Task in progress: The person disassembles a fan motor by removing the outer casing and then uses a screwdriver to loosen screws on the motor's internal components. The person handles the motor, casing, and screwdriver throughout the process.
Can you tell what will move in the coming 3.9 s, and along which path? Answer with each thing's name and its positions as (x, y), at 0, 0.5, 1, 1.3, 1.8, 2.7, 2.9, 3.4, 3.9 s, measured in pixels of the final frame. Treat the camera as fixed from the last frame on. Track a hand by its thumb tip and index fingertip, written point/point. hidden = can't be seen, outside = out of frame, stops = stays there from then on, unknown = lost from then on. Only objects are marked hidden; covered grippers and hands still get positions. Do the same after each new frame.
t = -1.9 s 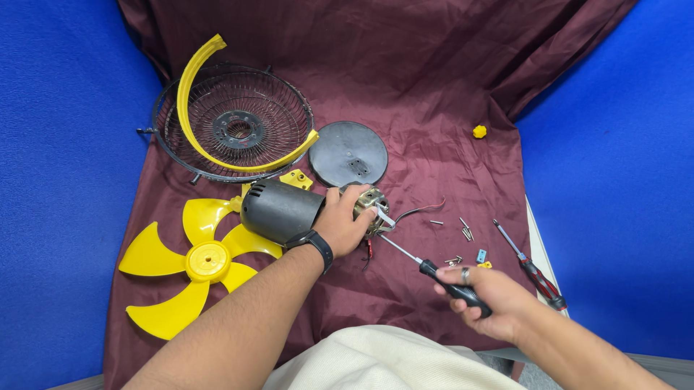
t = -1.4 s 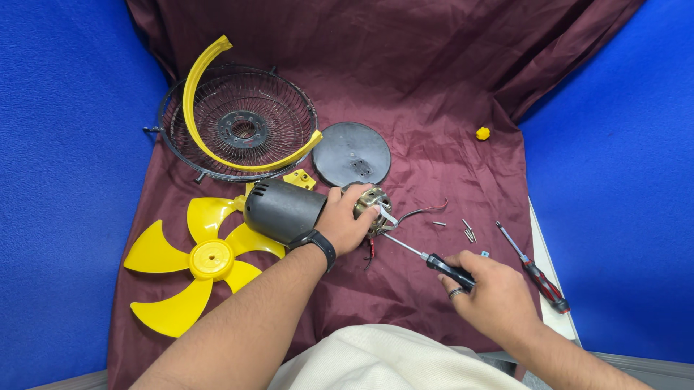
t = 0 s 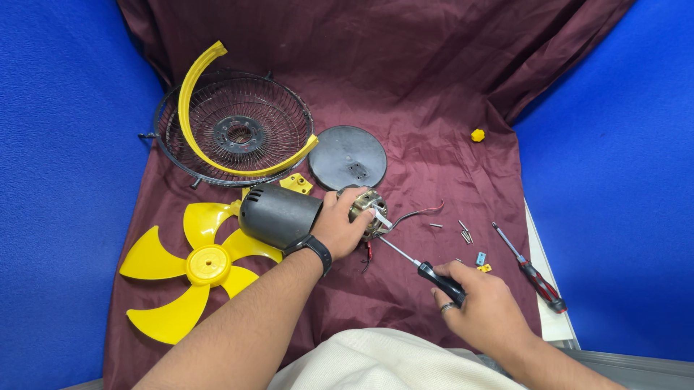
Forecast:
black-handled screwdriver: (432, 275) (434, 275) (463, 255) (452, 251) (447, 248) stops
right hand: (439, 294)/(438, 275) (446, 274)/(441, 272) (468, 277)/(466, 260) (453, 271)/(456, 252) (449, 269)/(453, 248) (454, 265)/(455, 242) (455, 253)/(451, 249) (456, 260)/(458, 253) (462, 263)/(478, 248)

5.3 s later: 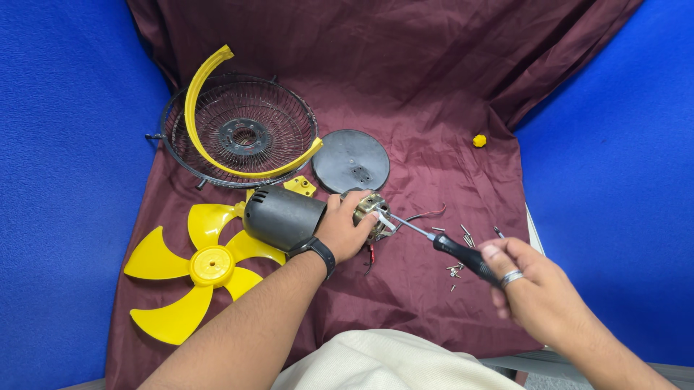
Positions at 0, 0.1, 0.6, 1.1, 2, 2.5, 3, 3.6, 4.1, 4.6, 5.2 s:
right hand: (483, 255)/(479, 256) (474, 266)/(480, 249) (493, 248)/(478, 250) (488, 256)/(488, 253) (494, 266)/(487, 254) (501, 255)/(486, 256) (503, 244)/(489, 258) (493, 255)/(487, 260) (496, 262)/(494, 251) (494, 274)/(492, 258) (487, 282)/(490, 271)

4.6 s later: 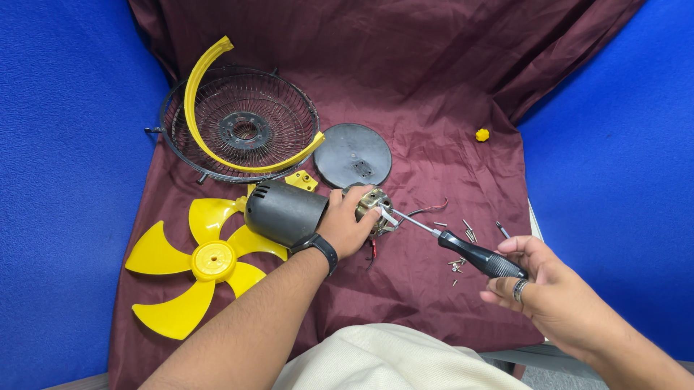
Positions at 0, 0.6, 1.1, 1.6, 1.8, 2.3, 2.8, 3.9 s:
black-handled screwdriver: (457, 245) (453, 251) (456, 243) (453, 248) (453, 245) (450, 254) (449, 255) (445, 257)
left hand: (376, 213)/(370, 187) (377, 213)/(370, 186) (377, 214)/(371, 187) (386, 221)/(370, 189) (383, 221)/(370, 188) (381, 227)/(363, 181) (380, 223)/(363, 193) (420, 236)/(422, 242)
right hand: (495, 270)/(494, 254) (488, 278)/(491, 267) (514, 240)/(494, 268) (492, 270)/(495, 267) (497, 254)/(489, 269) (502, 253)/(483, 295) (500, 256)/(482, 299) (475, 301)/(488, 281)

